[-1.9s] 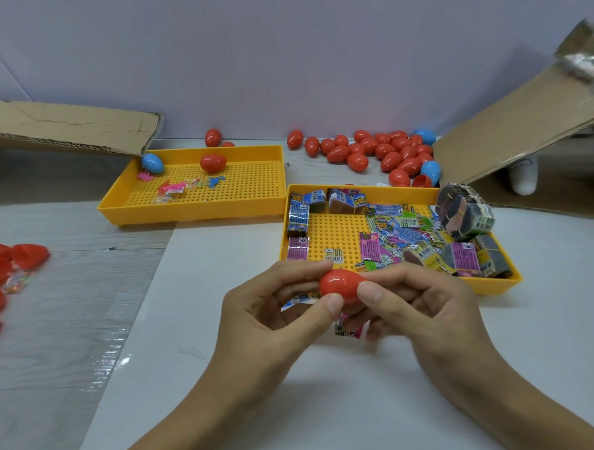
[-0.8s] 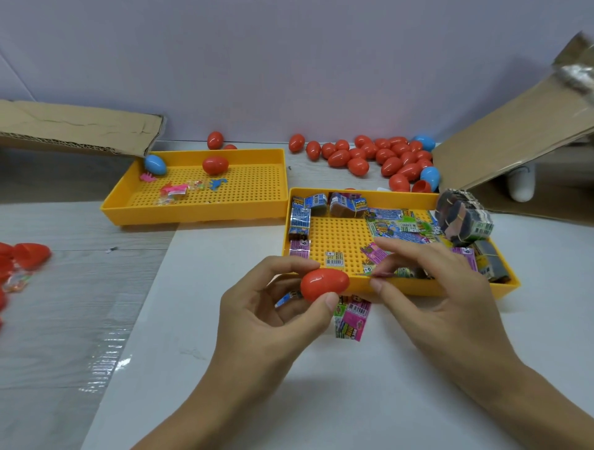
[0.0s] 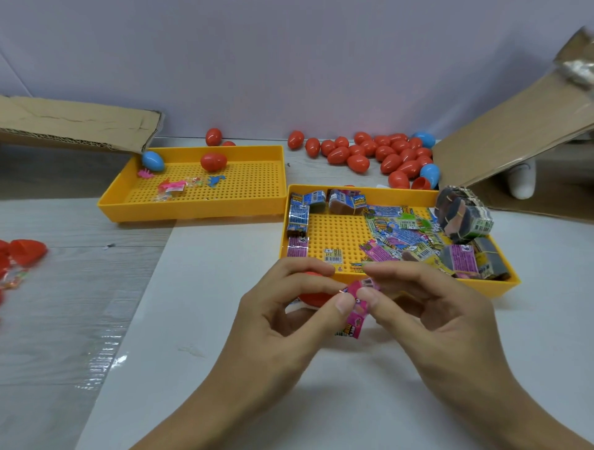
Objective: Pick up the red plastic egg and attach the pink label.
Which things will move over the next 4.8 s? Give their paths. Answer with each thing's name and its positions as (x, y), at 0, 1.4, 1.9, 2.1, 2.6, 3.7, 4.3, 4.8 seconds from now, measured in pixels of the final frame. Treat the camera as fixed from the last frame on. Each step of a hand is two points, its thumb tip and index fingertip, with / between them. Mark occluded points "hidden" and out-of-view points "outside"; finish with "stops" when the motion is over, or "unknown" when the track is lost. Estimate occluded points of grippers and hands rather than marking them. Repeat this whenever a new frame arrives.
red plastic egg: (316, 292) (326, 301) (317, 369) (312, 361) (308, 324) (333, 296) (317, 319) (311, 309)
pink sleeve label: (358, 296) (359, 298) (362, 293) (361, 290) (346, 318) (372, 293) (365, 317) (373, 314)
left hand: (354, 301)/(354, 297) (348, 319)/(355, 300) (353, 311)/(355, 297) (350, 301)/(346, 298) (307, 345)/(310, 257) (322, 285)/(338, 266) (358, 319)/(355, 322) (344, 314)/(345, 315)
right hand: (365, 298)/(365, 262) (362, 296)/(357, 288) (371, 298)/(362, 290) (372, 297)/(361, 293) (348, 328)/(337, 312) (384, 308)/(363, 301) (359, 320)/(361, 322) (373, 309)/(367, 257)

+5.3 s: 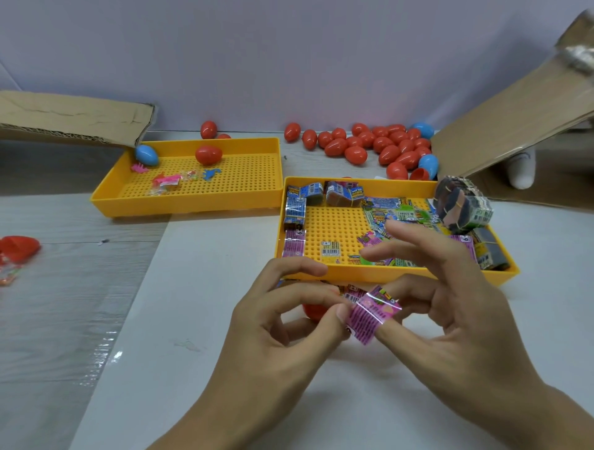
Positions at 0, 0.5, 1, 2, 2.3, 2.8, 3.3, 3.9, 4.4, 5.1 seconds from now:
red plastic egg: (316, 308) (324, 305) (316, 289) (337, 295) (334, 296) (337, 303) (332, 301) (338, 295) (360, 307) (357, 308)
pink sleeve label: (373, 314) (364, 321) (356, 306) (368, 303) (370, 302) (368, 308) (361, 306) (365, 302) (384, 314) (378, 313)
left hand: (357, 314)/(355, 308) (361, 316)/(360, 310) (342, 299)/(347, 296) (353, 318)/(350, 263) (356, 317)/(345, 273) (359, 322)/(348, 281) (348, 321)/(345, 267) (345, 311)/(338, 262) (360, 330)/(348, 271) (362, 331)/(346, 270)
right hand: (364, 317)/(382, 223) (365, 327)/(378, 231) (364, 310)/(357, 282) (373, 295)/(352, 281) (381, 300)/(362, 282) (371, 299)/(355, 281) (370, 305)/(369, 297) (378, 283)/(351, 296) (367, 305)/(352, 301) (372, 293)/(348, 298)

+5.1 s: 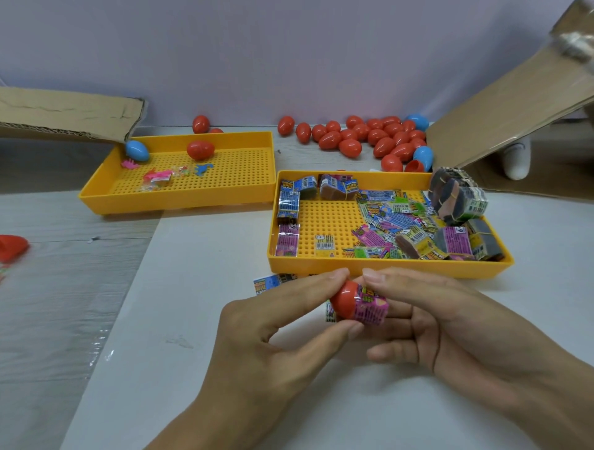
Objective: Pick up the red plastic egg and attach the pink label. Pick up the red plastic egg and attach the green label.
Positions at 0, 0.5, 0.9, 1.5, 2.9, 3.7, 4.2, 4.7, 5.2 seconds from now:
red plastic egg: (350, 301) (353, 303) (351, 308) (350, 298) (350, 292) (403, 217) outside hidden hidden
pink sleeve label: (371, 305) (374, 312) (372, 318) (370, 309) (355, 291) (401, 218) outside hidden hidden
left hand: (355, 324)/(339, 263) (355, 328)/(348, 273) (358, 329)/(347, 274) (355, 318)/(343, 255) (346, 318)/(339, 249) (356, 300)/(325, 248) (355, 305)/(340, 282) (346, 301)/(346, 310) (210, 151)/(197, 135)
right hand: (364, 285)/(341, 291) (364, 291)/(337, 300) (365, 297)/(335, 303) (357, 289)/(345, 302) (356, 318)/(359, 281) (405, 237)/(410, 194) outside (318, 285)/(323, 273) (313, 286)/(314, 280)

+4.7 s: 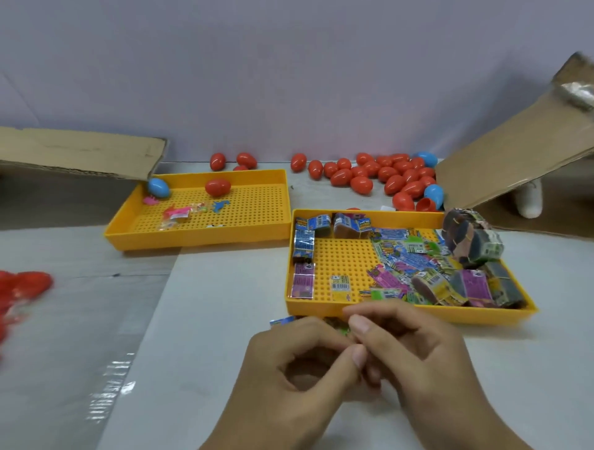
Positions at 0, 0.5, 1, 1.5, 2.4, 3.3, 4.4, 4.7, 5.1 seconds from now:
red plastic egg: (218, 187) (217, 182) (293, 183) (365, 340) (359, 334) (357, 327) (325, 309) (335, 330) (321, 338)
pink sleeve label: (359, 350) (359, 350) (359, 350) (359, 350) (359, 350) (359, 350) (366, 354) (373, 327) (360, 350)
left hand: (366, 353)/(364, 361) (225, 188)/(213, 173) (298, 197)/(288, 167) (376, 361)/(382, 316) (336, 315)/(352, 349) (337, 332)/(352, 300) (328, 320)/(330, 289) (327, 326)/(351, 314) (346, 338)/(361, 325)
right hand: (336, 334)/(340, 321) (330, 334)/(331, 329) (340, 328)/(333, 321) (386, 344)/(353, 327) (381, 318)/(370, 351) (374, 345)/(359, 312) (371, 361)/(365, 355) (394, 340)/(426, 374) (371, 357)/(361, 389)

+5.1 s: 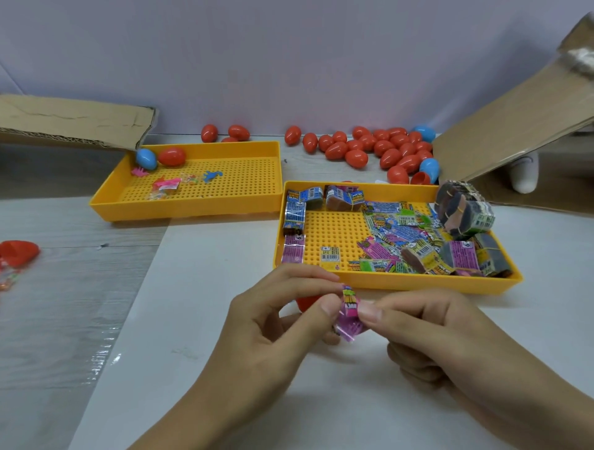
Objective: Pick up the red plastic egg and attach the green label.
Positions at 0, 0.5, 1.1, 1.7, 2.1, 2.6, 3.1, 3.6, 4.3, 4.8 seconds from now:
red plastic egg: (309, 302) (318, 309) (310, 306) (326, 309) (330, 304) (330, 303) (333, 306) (330, 307) (335, 311) (337, 305)
pink sleeve label: (348, 314) (355, 337) (350, 314) (364, 324) (379, 298) (364, 310) (362, 313) (356, 314) (367, 313) (365, 312)
left hand: (333, 301)/(349, 290) (351, 325)/(351, 330) (342, 305)/(353, 316) (356, 326)/(359, 342) (346, 322)/(364, 306) (343, 322)/(351, 273) (343, 323)/(351, 270) (345, 315)/(349, 261) (349, 319)/(342, 281) (349, 321)/(336, 279)
right hand: (356, 318)/(347, 351) (368, 327)/(386, 364) (367, 340)/(357, 335) (368, 324)/(355, 291) (384, 299)/(372, 268) (367, 315)/(360, 299) (371, 316)/(355, 296) (365, 313)/(347, 295) (376, 314)/(352, 298) (375, 297)/(334, 314)

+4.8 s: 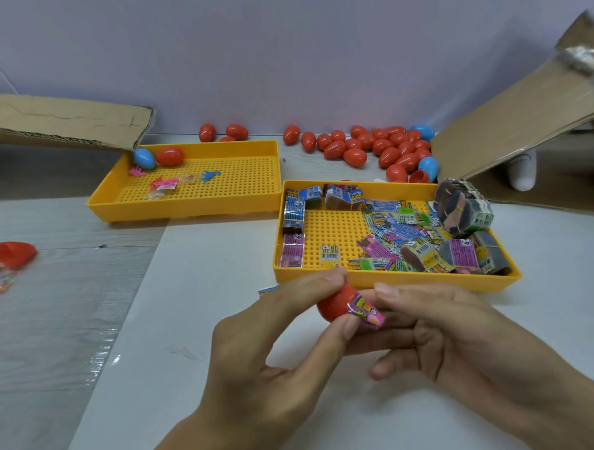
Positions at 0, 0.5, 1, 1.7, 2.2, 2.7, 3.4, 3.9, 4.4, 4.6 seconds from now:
red plastic egg: (338, 303) (350, 315) (356, 319) (356, 305) hidden hidden hidden hidden hidden hidden
pink sleeve label: (366, 311) (375, 322) (379, 322) (367, 311) hidden hidden hidden hidden hidden hidden
red plastic egg: hidden hidden hidden hidden (346, 181) (346, 181) (358, 197) (376, 219) (351, 282) (352, 284)
left hand: (350, 320)/(336, 278) (362, 329)/(357, 279) (366, 338)/(354, 282) (357, 328)/(348, 260) unknown
right hand: (375, 295)/(335, 313) (363, 309)/(332, 316) (370, 305)/(339, 314) (376, 316)/(355, 299) unknown

